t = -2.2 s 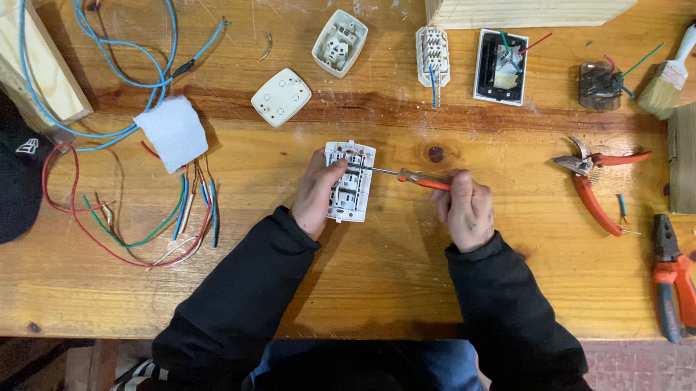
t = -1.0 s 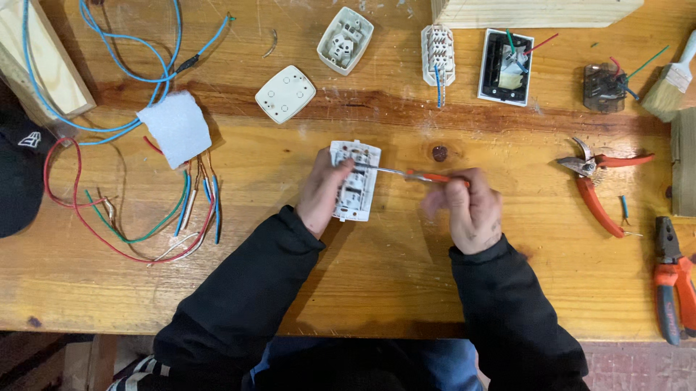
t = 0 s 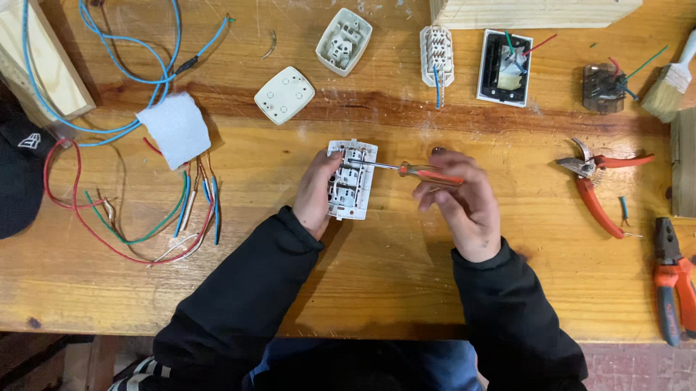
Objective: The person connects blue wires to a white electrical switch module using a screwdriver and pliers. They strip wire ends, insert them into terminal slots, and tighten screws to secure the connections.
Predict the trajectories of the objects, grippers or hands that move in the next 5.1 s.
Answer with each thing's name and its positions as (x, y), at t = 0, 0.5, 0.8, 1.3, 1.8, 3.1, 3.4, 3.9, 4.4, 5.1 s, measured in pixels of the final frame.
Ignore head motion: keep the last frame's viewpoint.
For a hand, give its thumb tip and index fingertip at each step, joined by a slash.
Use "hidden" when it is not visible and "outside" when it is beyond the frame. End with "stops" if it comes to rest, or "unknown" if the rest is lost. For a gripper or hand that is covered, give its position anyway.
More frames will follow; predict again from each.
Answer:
orange-handled screwdriver: (406, 169) (408, 174) (403, 169) (414, 177) (430, 205) (404, 183) (397, 176) (396, 174) (405, 173) (400, 180)
left hand: (343, 145)/(328, 138) (343, 156)/(329, 145) (340, 143)/(331, 137) (340, 155)/(331, 149) (337, 162)/(351, 146) (332, 160)/(332, 142) (324, 156)/(324, 142) (327, 144)/(319, 137) (331, 156)/(321, 145) (329, 151)/(324, 141)
right hand: (443, 191)/(442, 166) (464, 180)/(431, 177) (448, 184)/(438, 168) (453, 191)/(447, 179) (476, 220)/(485, 208) (443, 194)/(435, 176) (446, 191)/(439, 170) (449, 186)/(441, 167) (450, 187)/(443, 163) (448, 193)/(446, 174)

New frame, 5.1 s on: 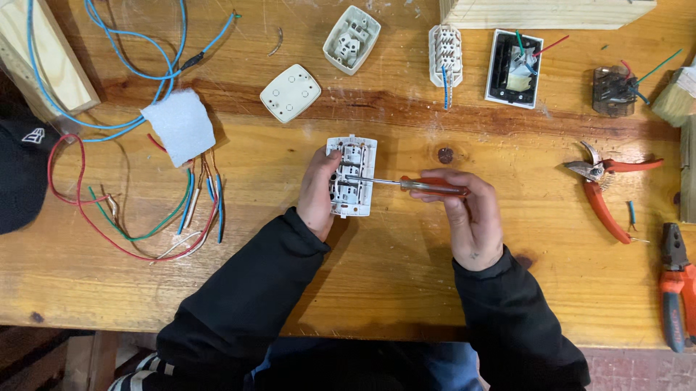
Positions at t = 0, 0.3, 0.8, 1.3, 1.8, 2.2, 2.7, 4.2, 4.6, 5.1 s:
orange-handled screwdriver: (407, 184) (408, 187) (402, 185) (401, 182) (408, 181) (403, 192) (428, 197) (417, 189) stops
left hand: (334, 152)/(329, 141) (341, 158)/(335, 143) (336, 157)/(324, 143) (333, 150)/(326, 144) (336, 157)/(328, 149) (339, 161)/(324, 149) (337, 155)/(338, 145) (367, 177)/(360, 147) (363, 169)/(355, 145) (362, 167)/(355, 146)
right hand: (455, 198)/(453, 179) (453, 194)/(433, 187) (453, 189)/(434, 187) (455, 193)/(446, 173) (450, 195)/(442, 174) (447, 193)/(434, 196) (472, 206)/(468, 194) (460, 198)/(457, 167) (454, 199)/(450, 178) (463, 194)/(448, 175)

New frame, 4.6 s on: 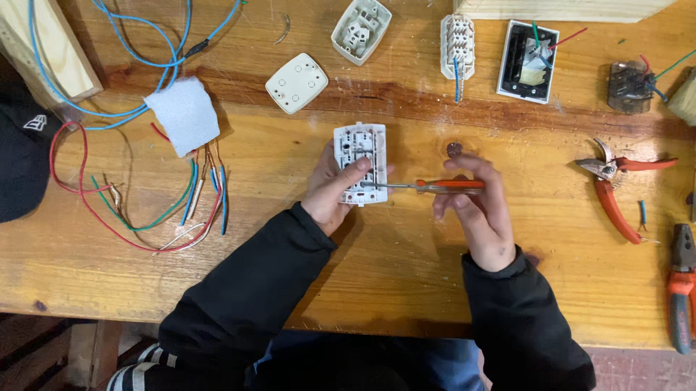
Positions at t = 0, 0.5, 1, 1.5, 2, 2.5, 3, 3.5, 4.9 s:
right hand: (464, 195)/(460, 173) (473, 191)/(457, 170) (489, 183)/(455, 166) (490, 183)/(456, 171) (492, 181)/(452, 175) (487, 184)/(446, 184) (494, 184)/(448, 182) (487, 181)/(455, 186) (466, 197)/(462, 177)

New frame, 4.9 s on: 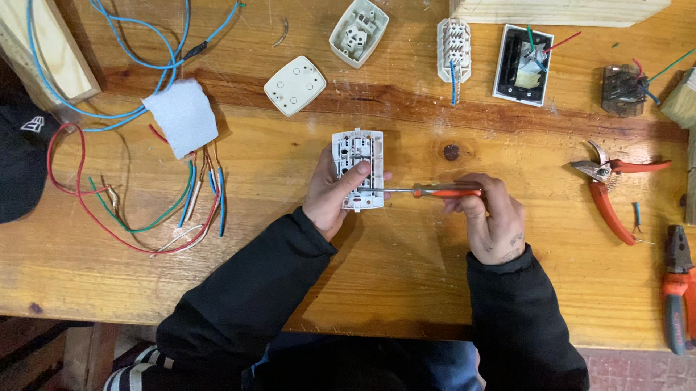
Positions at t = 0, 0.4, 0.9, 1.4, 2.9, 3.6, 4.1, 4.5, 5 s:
white electrical switch module: (358, 171) (368, 176) (368, 177) (369, 176) (365, 174) (360, 172) (369, 179) stops
orange-handled screwdriver: (419, 190) (429, 199) (434, 198) (426, 196) (425, 198) (421, 186) (429, 202) (531, 161) (569, 215)
left hand: (370, 165)/(358, 142) (378, 172)/(369, 147) (370, 167)/(371, 150) (373, 169)/(369, 148) (376, 171)/(363, 144) stops
right hand: (465, 199)/(461, 180) (453, 207)/(462, 160) (475, 207)/(478, 194) (465, 201)/(461, 184) (477, 189)/(453, 207) (464, 196)/(468, 176) (486, 188)/(450, 216) (567, 195)/(556, 187) (565, 241)/(584, 242)

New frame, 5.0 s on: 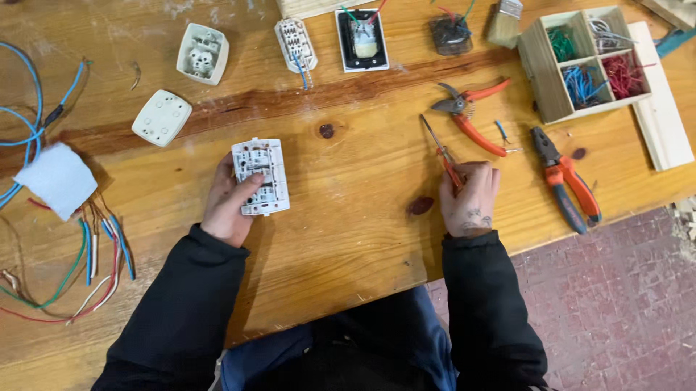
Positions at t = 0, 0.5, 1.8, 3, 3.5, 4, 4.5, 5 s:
white electrical switch module: (261, 177) (262, 180) (262, 179) (260, 182) (260, 183) (269, 188) stops
short blue wire piece: (501, 130) (501, 130) (272, 151) (267, 157) (269, 154) (266, 162) (259, 166) (254, 166)
left hand: (258, 176)/(243, 152) (238, 162)/(245, 149) (241, 159)/(263, 140) (232, 158)/(259, 142) (234, 158)/(259, 142) (239, 164)/(266, 155) (239, 160)/(264, 154) (247, 163)/(268, 163)
right hand: (450, 174)/(459, 169) (480, 148)/(489, 149) (273, 156)/(270, 151) (267, 159)/(261, 157) (270, 156)/(266, 155) (270, 158)/(264, 160) (263, 164)/(261, 163) (259, 165)/(258, 163)

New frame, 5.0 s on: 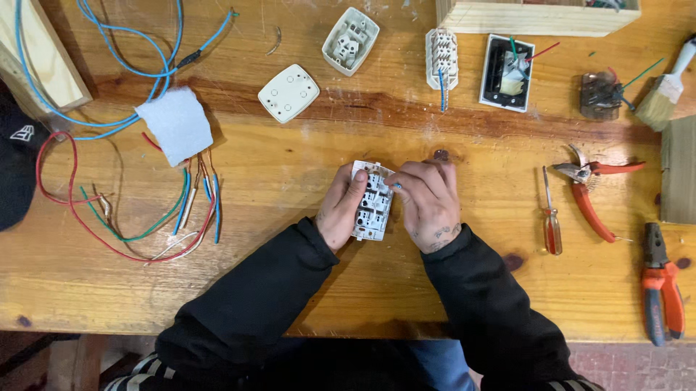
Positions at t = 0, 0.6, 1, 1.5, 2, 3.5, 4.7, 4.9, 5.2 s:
white electrical switch module: (370, 201) (361, 201) (361, 203) (374, 200) (372, 202) (328, 182) (335, 194) stops
orange-handled screwdriver: (550, 211) (550, 211) (550, 206) (522, 170) (442, 183) (394, 190) (386, 209) (388, 220) (390, 213)
short blue wire piece: (394, 186) (351, 177) (349, 180) (373, 179) (364, 189) (334, 171) (348, 186) (350, 195) (354, 189)
left hand: (365, 169)/(376, 170) (357, 172)/(369, 168) (356, 171)/(373, 170) (371, 178)/(377, 166) (365, 179)/(373, 162) (334, 159)/(331, 148) (350, 166)/(343, 163) (350, 178)/(345, 174) (352, 166)/(351, 171)
right hand: (393, 183)/(389, 179) (540, 236)/(538, 227) (553, 253)/(558, 240) (566, 175)/(561, 162) (500, 190)/(504, 163) (408, 207)/(415, 185) (387, 218)/(384, 204) (392, 217)/(382, 217) (384, 218)/(387, 208)

